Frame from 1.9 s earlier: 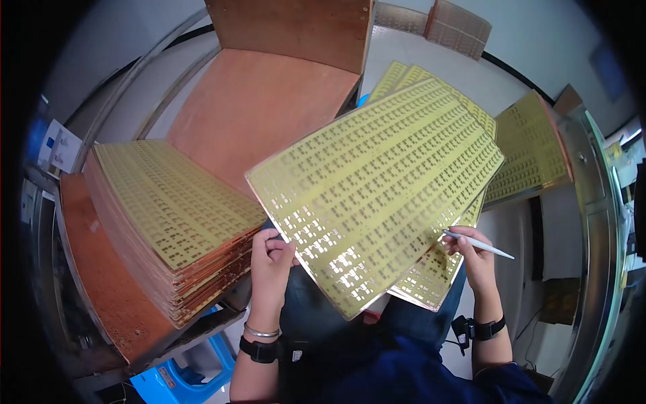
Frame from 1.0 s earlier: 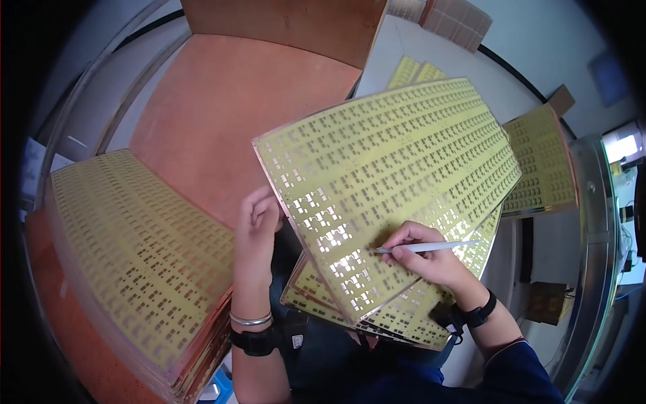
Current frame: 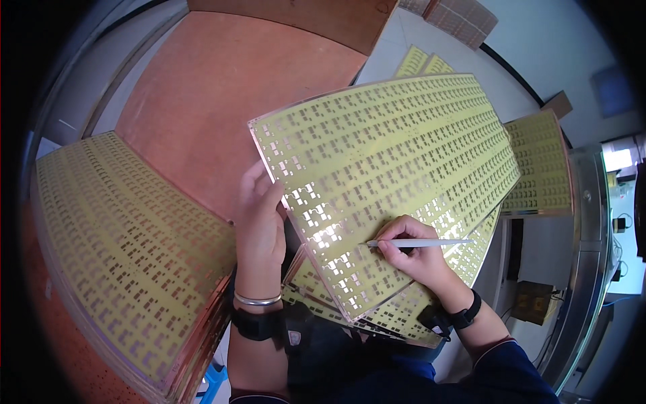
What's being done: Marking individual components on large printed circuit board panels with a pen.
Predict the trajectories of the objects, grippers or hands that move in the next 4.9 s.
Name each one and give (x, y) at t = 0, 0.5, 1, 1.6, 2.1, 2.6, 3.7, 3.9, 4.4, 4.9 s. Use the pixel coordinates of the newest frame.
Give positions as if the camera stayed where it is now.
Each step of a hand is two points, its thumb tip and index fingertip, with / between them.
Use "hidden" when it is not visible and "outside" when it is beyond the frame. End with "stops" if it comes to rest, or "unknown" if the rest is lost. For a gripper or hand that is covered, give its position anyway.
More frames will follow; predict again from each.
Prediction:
slim white pen tool: (416, 242) (417, 242) (420, 245) (422, 244) (421, 242) (420, 244) (418, 248) (421, 250) (422, 250) (423, 256)
right hand: (379, 248)/(382, 245) (379, 248)/(383, 245) (382, 250)/(384, 248) (382, 250)/(386, 247) (382, 250)/(386, 247) (380, 248)/(384, 246) (383, 255)/(389, 252) (385, 260)/(390, 255) (385, 260)/(391, 257) (388, 263)/(394, 259)

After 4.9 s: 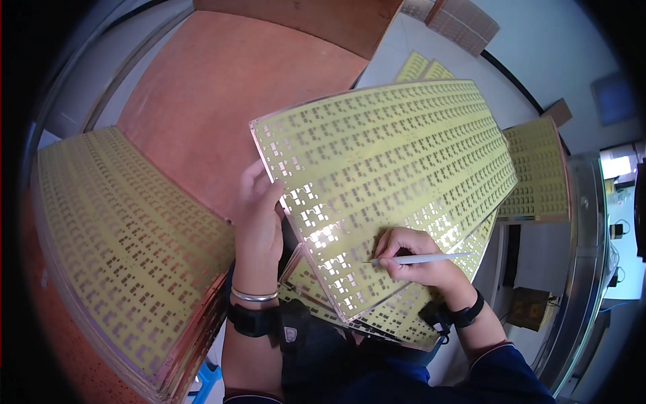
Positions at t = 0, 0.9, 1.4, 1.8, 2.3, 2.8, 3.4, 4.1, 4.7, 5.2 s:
slim white pen tool: (419, 259) (431, 255) (447, 300) (450, 264) (434, 246) (422, 293) (411, 297) stops
left hand: (280, 179)/(270, 160) (280, 180)/(270, 162) (275, 178)/(267, 158) (370, 241)/(372, 216) (373, 245)/(369, 238) (350, 205)/(348, 225) (350, 201)/(345, 219) stops
right hand: (383, 265)/(389, 261) (388, 266)/(385, 260) (403, 300)/(383, 291) (415, 253)/(413, 252) (409, 237)/(400, 242) (387, 282)/(383, 278) (374, 285)/(377, 279) stops

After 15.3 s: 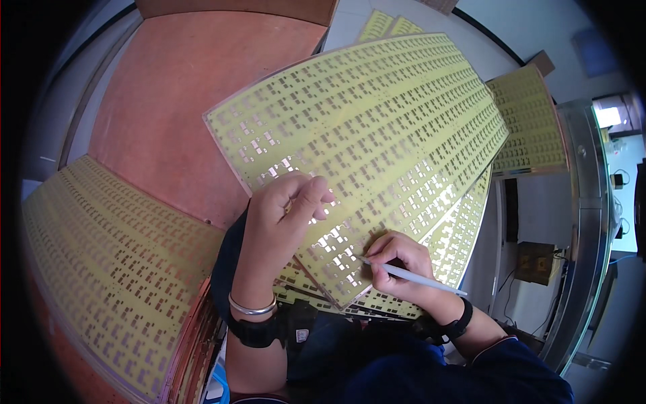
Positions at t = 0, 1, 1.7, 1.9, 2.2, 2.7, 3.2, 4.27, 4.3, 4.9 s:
slim white pen tool: (413, 277) (421, 252) (421, 253) (420, 251) (420, 250) (421, 250) (421, 249) (417, 273) stops
right hand: (369, 265)/(376, 266) (376, 260)/(378, 252) (377, 258)/(380, 254) (378, 258)/(381, 254) (379, 257)/(380, 254) (380, 257)/(382, 254) (380, 258)/(383, 254) (371, 272)/(379, 265) stops

